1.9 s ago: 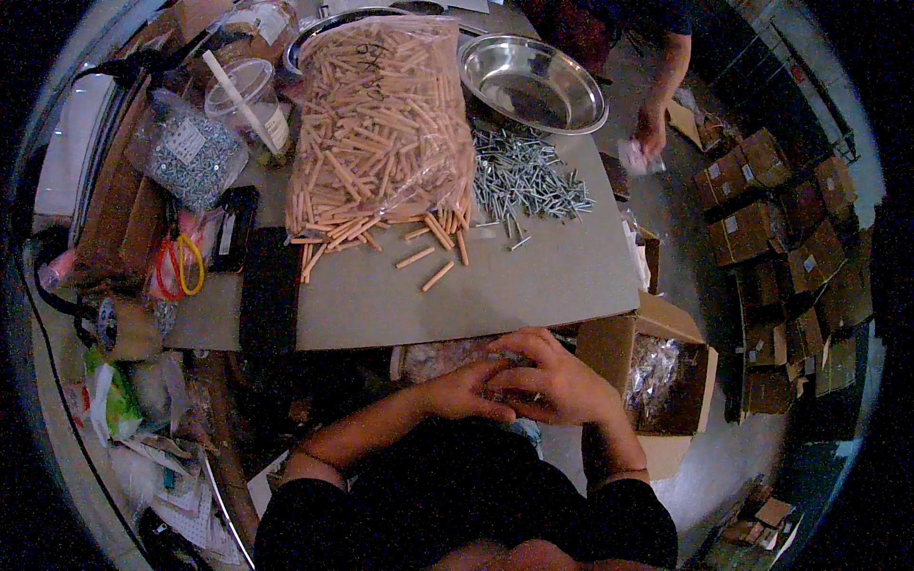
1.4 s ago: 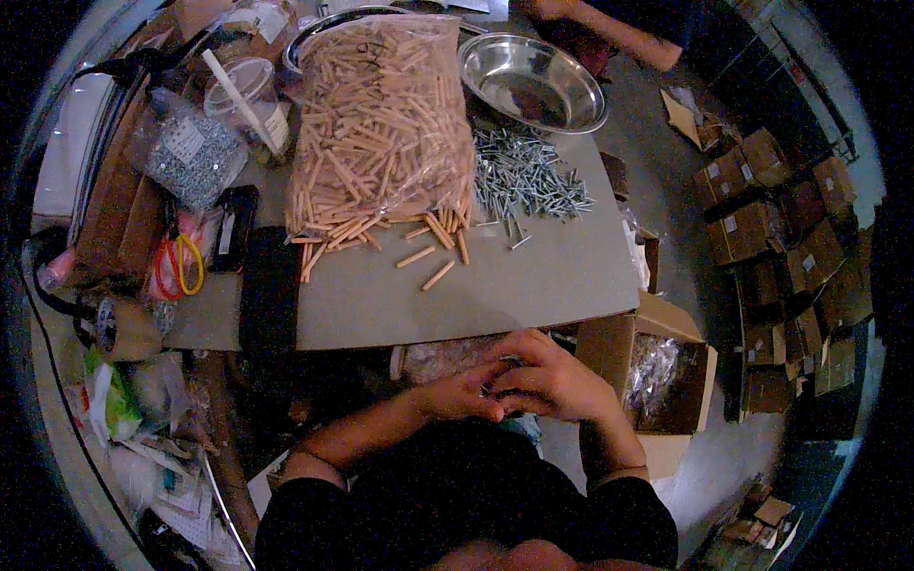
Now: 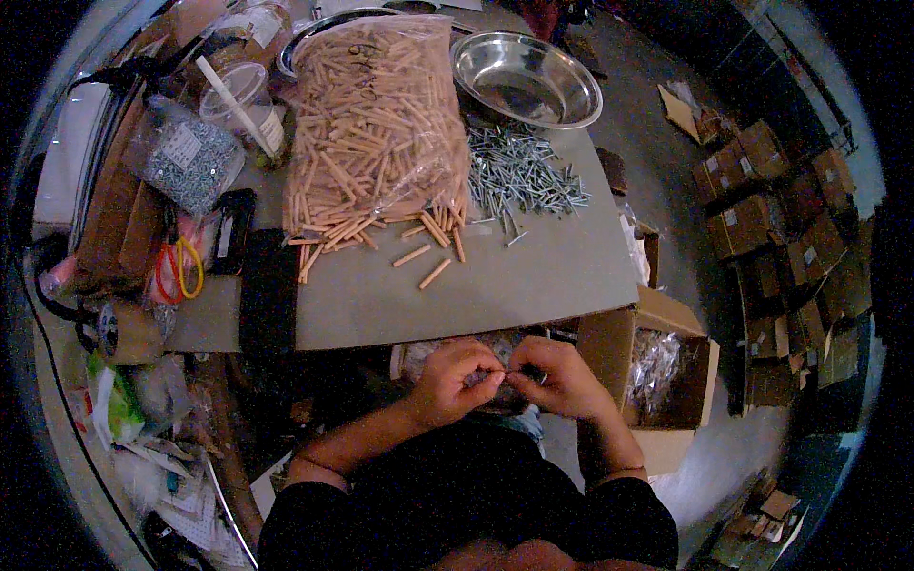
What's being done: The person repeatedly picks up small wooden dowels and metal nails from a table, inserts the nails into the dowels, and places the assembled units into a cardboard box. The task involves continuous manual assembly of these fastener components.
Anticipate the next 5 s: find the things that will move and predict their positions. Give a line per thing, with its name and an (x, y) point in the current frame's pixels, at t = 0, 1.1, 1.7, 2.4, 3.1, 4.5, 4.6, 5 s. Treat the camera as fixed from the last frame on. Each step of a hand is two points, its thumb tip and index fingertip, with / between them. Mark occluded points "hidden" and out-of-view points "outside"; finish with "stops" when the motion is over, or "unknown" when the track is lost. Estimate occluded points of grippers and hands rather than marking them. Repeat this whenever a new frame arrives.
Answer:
small clear plastic bag: hidden hidden hidden (484, 365) (471, 365) (528, 384) (516, 384) (513, 384)
wooden dowel: (458, 247) (453, 244) (462, 251) (495, 285) (502, 355) hidden hidden hidden
left hand: (500, 379)/(494, 370) (498, 384)/(512, 373) (500, 377)/(508, 364) (494, 365)/(498, 359) (486, 370)/(482, 364) (531, 398)/(526, 387) (522, 389)/(517, 380) (522, 396)/(519, 378)
right hand: (513, 381)/(515, 371) (460, 247)/(466, 234) (496, 285)/(493, 266) (515, 297)/(518, 285) (529, 369)/(556, 342) (450, 288)/(430, 271) (448, 291)/(426, 272) (518, 374)/(510, 362)

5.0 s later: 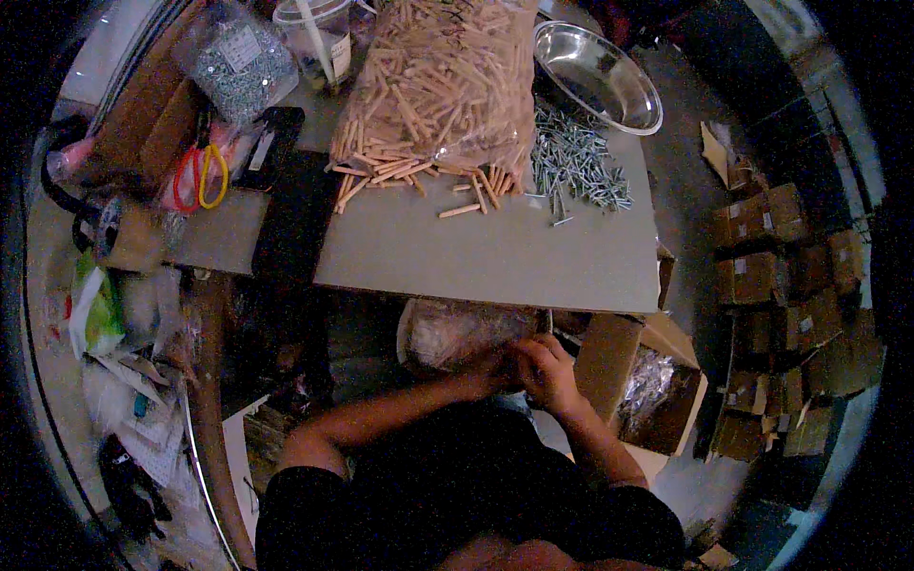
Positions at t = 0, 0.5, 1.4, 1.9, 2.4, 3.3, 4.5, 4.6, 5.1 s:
metal tray of small plastic bags: (468, 337) (492, 347) (474, 330) (450, 334) (465, 335) stops
small clear plastic bag: (514, 368) (494, 390) (479, 352) (472, 366) (479, 354) (479, 357) (502, 331) (506, 345) (511, 339)
bunch of metal screws: hidden hidden hidden (555, 215) (555, 215) (530, 219) (507, 322) (505, 345) hidden
left hand: (521, 382)/(521, 364) (513, 415)/(501, 398) (487, 367)/(481, 347) (492, 387)/(479, 372) (491, 374)/(483, 357) (491, 373)/(484, 358) (521, 367)/(529, 343) (517, 377)/(528, 342) (497, 353)/(498, 326)
right hand: (526, 358)/(522, 343) (550, 369)/(553, 353) (492, 359)/(498, 350) (521, 343)/(532, 322) (569, 288)/(568, 276) (540, 237)/(539, 223) (522, 351)/(506, 336) (521, 358)/(511, 343) (525, 358)/(528, 349)

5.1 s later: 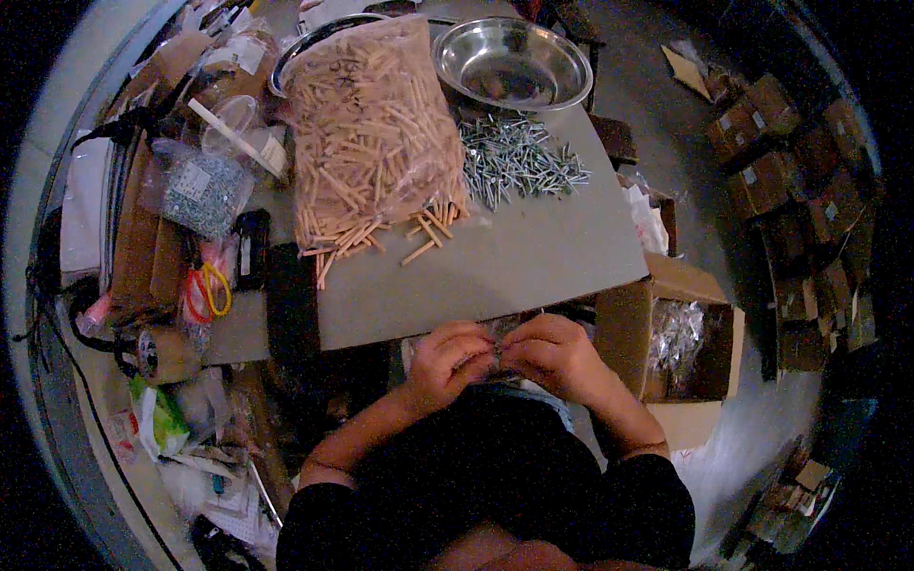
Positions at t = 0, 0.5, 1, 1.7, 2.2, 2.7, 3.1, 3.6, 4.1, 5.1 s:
small clear plastic bag: (498, 351) (501, 353) (695, 328) hidden hidden hidden hidden hidden hidden hidden
small clear plastic bag: hidden hidden hidden (482, 352) (465, 368) (445, 365) (441, 364) (401, 321) (419, 320) (469, 362)
wooden dowel: (417, 253) (417, 253) (417, 253) (417, 253) (431, 290) (619, 207) hidden hidden hidden hidden
wooden dowel: hidden hidden hidden hidden hidden hidden (440, 224) (447, 306) (459, 305) hidden
left hand: (492, 366)/(485, 342) (490, 362)/(485, 354) (504, 347)/(505, 331) (492, 354)/(493, 353) (473, 379)/(466, 380) (473, 390)/(466, 371) (471, 382)/(455, 366) (436, 316)/(411, 314) (451, 325)/(431, 316) (494, 385)/(482, 371)
right hand: (515, 365)/(513, 358) (518, 366)/(526, 352) (693, 328)/(695, 330) (559, 278)/(560, 267) (455, 284)/(452, 276) (613, 218)/(619, 206) (443, 244)/(444, 230) (475, 314)/(472, 298) (479, 308)/(486, 289) (569, 216)/(571, 212)

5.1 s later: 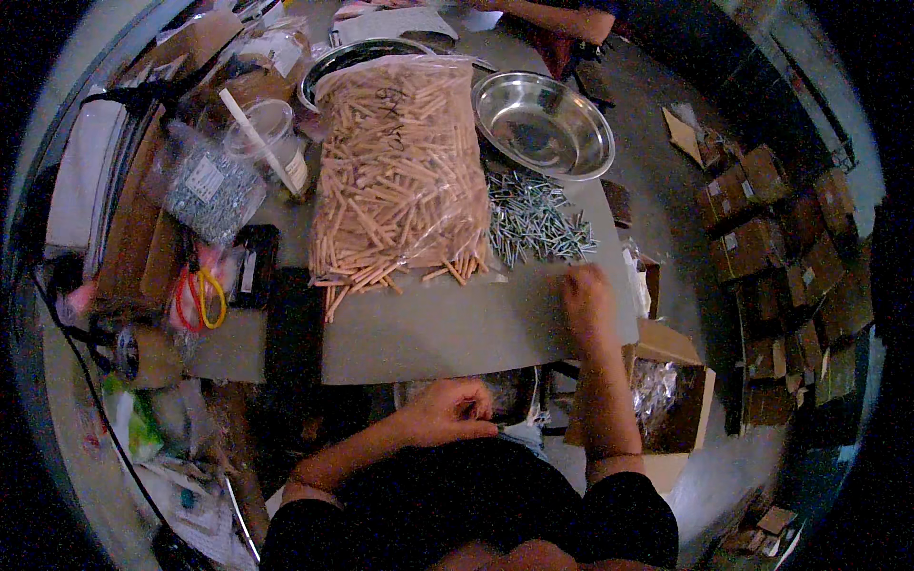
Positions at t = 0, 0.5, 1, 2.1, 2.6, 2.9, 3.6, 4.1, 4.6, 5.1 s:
small clear plastic bag: (470, 410) (473, 415) (481, 414) (498, 397) (508, 393) (508, 397) (652, 378) hidden hidden hidden
small clear plastic bag: hidden hidden hidden hidden hidden hidden hidden hidden (475, 398) (446, 395)
wooden dowel: (436, 274) (436, 274) (436, 274) (436, 274) (436, 274) (436, 274) (436, 274) (436, 274) (457, 305) (483, 344)
bunch of metal screws: hidden (516, 257) (530, 306) (499, 389) hidden hidden hidden hidden hidden hidden
left hand: (493, 432)/(482, 418) (497, 438)/(486, 424) (498, 436)/(485, 423) (517, 426)/(522, 408) (502, 407)/(502, 382) (501, 399)/(498, 390) (495, 376)/(496, 366) (490, 381)/(487, 369) (481, 402)/(485, 397) (463, 405)/(459, 402)
right hand: (572, 279)/(575, 275) (511, 260)/(526, 258) (535, 319)/(545, 296) (523, 407)/(507, 395) (521, 411)/(523, 403) (516, 407)/(517, 394) (642, 385)/(654, 380) (490, 303)/(491, 293) (477, 304)/(477, 293) (506, 342)/(490, 329)

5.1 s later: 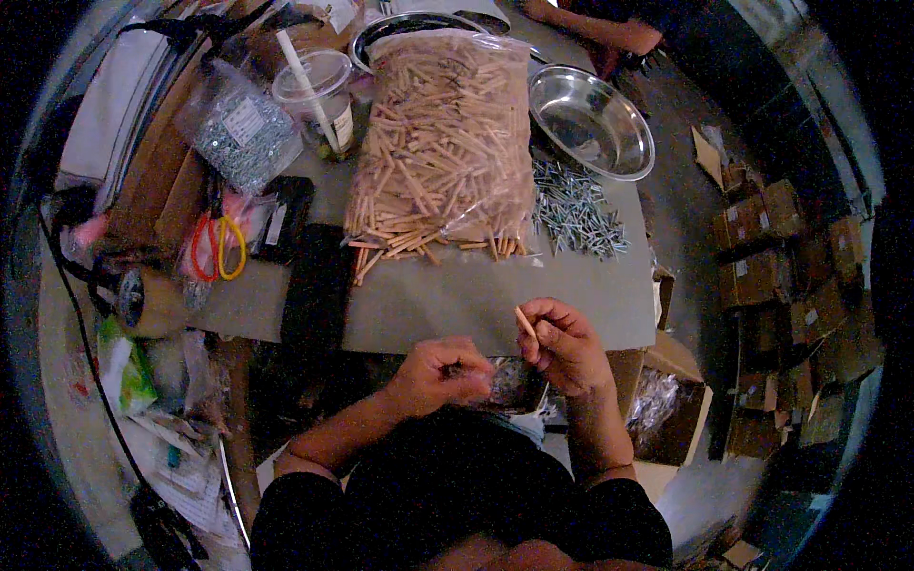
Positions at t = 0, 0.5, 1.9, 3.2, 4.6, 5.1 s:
small clear plastic bag: (471, 374) (488, 365) (492, 373) (518, 377) (667, 400) hidden
wooden dowel: (526, 323) (510, 354) hidden hidden hidden hidden
bunch of metal screws: hidden hidden (552, 311) (521, 371) hidden hidden
left hand: (488, 386)/(483, 383) (512, 378)/(497, 363) (518, 387)/(510, 383) (534, 406)/(538, 389) (501, 384)/(510, 369) (499, 378)/(500, 362)
right hand: (541, 325)/(526, 311) (532, 348)/(536, 337) (554, 319)/(561, 300) (541, 390)/(530, 379) (663, 399)/(672, 399) (581, 364)/(588, 352)

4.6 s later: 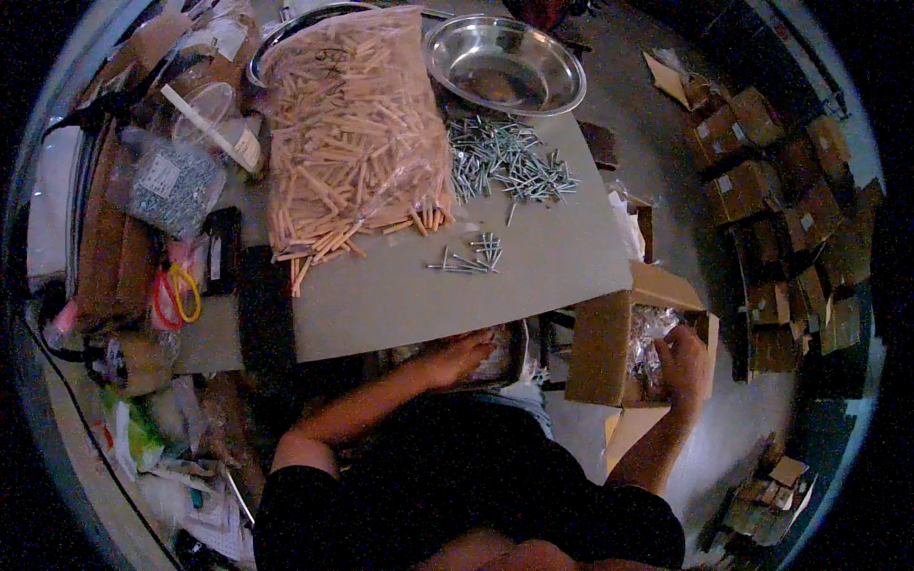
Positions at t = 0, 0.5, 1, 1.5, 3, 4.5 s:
small clear plastic bag: hidden hidden (458, 361) (433, 363) (468, 365) (491, 355)
wooden dowel: hidden hidden (414, 221) (452, 298) hidden hidden
bunch of metal screws: (487, 247) (487, 247) hidden hidden (510, 270) (491, 352)
left hand: (483, 356)/(490, 338) (480, 349)/(479, 333) (469, 366)/(463, 363) (451, 372)/(449, 364) (493, 385)/(485, 373) (507, 379)/(512, 351)
right hand: (657, 342)/(667, 341) (550, 324)/(555, 309) (421, 230)/(421, 209) (457, 284)/(450, 266) (528, 279)/(522, 260) (518, 363)/(503, 354)

